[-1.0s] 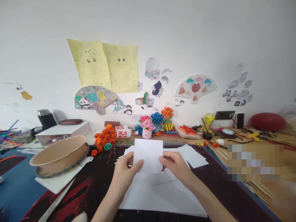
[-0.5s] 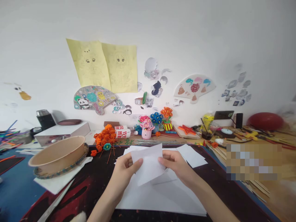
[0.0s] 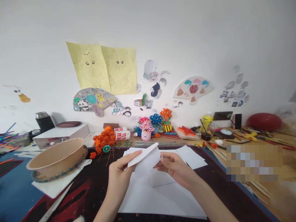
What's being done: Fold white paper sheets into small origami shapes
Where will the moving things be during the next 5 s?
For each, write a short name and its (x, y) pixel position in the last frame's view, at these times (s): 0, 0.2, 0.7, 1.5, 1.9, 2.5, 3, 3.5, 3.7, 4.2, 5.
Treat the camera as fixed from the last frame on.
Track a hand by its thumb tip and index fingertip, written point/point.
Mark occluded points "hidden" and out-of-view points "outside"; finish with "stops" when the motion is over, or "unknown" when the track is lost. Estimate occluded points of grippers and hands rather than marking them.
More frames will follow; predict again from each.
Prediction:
small white paper sheet: (147, 162) (148, 159) (157, 159) (150, 177) (150, 177) (147, 177) (150, 181) (150, 182) (149, 183) (151, 171) (153, 161)
left hand: (136, 163)/(141, 153) (137, 161)/(143, 152) (144, 173)/(157, 157) (151, 161)/(148, 177) (147, 162)/(141, 178) (142, 160)/(138, 176) (147, 162)/(143, 177) (148, 163)/(146, 176) (147, 163)/(142, 179) (154, 165)/(149, 171) (153, 163)/(150, 173)
right hand: (160, 158)/(154, 160) (159, 156)/(156, 163) (161, 153)/(158, 157) (156, 163)/(154, 171) (155, 160)/(154, 171) (154, 163)/(155, 174) (158, 166)/(158, 172) (156, 170)/(157, 176) (154, 170)/(155, 176) (153, 165)/(158, 172) (160, 156)/(171, 169)

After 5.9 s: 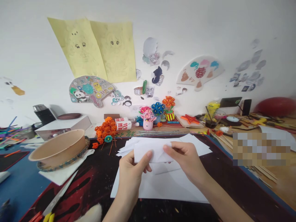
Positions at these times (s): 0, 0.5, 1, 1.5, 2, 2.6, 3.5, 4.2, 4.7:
left hand: (153, 151)/(149, 164) (152, 151)/(149, 162) (152, 151)/(149, 163) (153, 152)/(149, 162) (143, 148)/(144, 162) (142, 148)/(143, 161) (142, 149)/(139, 151) (143, 148)/(141, 150) (150, 151)/(148, 162)

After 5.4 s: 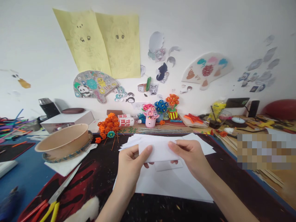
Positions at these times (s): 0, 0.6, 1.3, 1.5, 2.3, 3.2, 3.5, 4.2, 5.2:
small white paper sheet: (159, 150) (159, 150) (159, 175) (159, 172) (158, 166) (158, 166) (156, 164) (155, 159) (153, 157)
left hand: (153, 147)/(154, 158) (155, 148)/(155, 158) (161, 164)/(159, 174) (160, 160)/(156, 173) (158, 154)/(155, 166) (155, 152)/(155, 163) (154, 150)/(153, 162) (153, 149)/(151, 160) (150, 148)/(150, 158)
right hand: (169, 143)/(174, 160) (168, 144)/(173, 159) (160, 161)/(164, 170) (160, 156)/(159, 159) (161, 151)/(166, 159) (160, 147)/(165, 162) (156, 151)/(163, 163) (151, 162)/(162, 166) (145, 176)/(156, 177)

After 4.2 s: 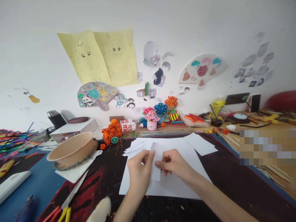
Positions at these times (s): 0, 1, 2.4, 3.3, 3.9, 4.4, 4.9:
small white paper sheet: (156, 162) (154, 160) (161, 168) (165, 174) (164, 174) (161, 174) (165, 169)
left hand: (153, 152)/(153, 162) (151, 151)/(151, 161) (154, 161)/(156, 164) (165, 173)/(161, 176) (159, 172)/(155, 174) (149, 167)/(146, 166) (159, 176)/(159, 185)
right hand: (152, 165)/(163, 168) (148, 178)/(159, 179) (161, 160)/(162, 166) (171, 175)/(169, 165) (171, 174)/(170, 167) (170, 174)/(170, 168) (164, 162)/(170, 169)

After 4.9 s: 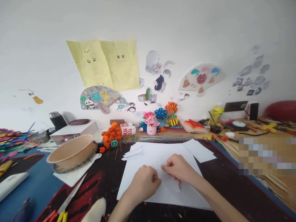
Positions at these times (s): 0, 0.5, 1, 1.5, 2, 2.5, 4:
left hand: (158, 181)/(158, 191) (157, 180)/(158, 188) (157, 182)/(158, 188) (157, 182)/(158, 189) (157, 182)/(158, 188) (158, 179)/(158, 188) (148, 169)/(142, 173)
right hand: (163, 167)/(170, 175) (162, 175)/(166, 178) (166, 176)/(170, 176) (169, 176)/(173, 177) (177, 176)/(182, 178) (172, 171)/(180, 176) (170, 173)/(178, 176)

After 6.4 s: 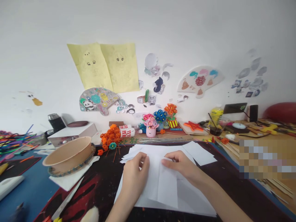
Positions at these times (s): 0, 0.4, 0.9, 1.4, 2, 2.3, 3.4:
small white paper sheet: (160, 180) (165, 186) (166, 192) (166, 197) (163, 197) (163, 192) (162, 182)
left hand: (148, 158)/(149, 160) (158, 165)/(159, 168) (158, 166)/(159, 176) (157, 164)/(159, 176) (155, 164)/(158, 176) (155, 160)/(155, 170) (154, 175)/(150, 185)

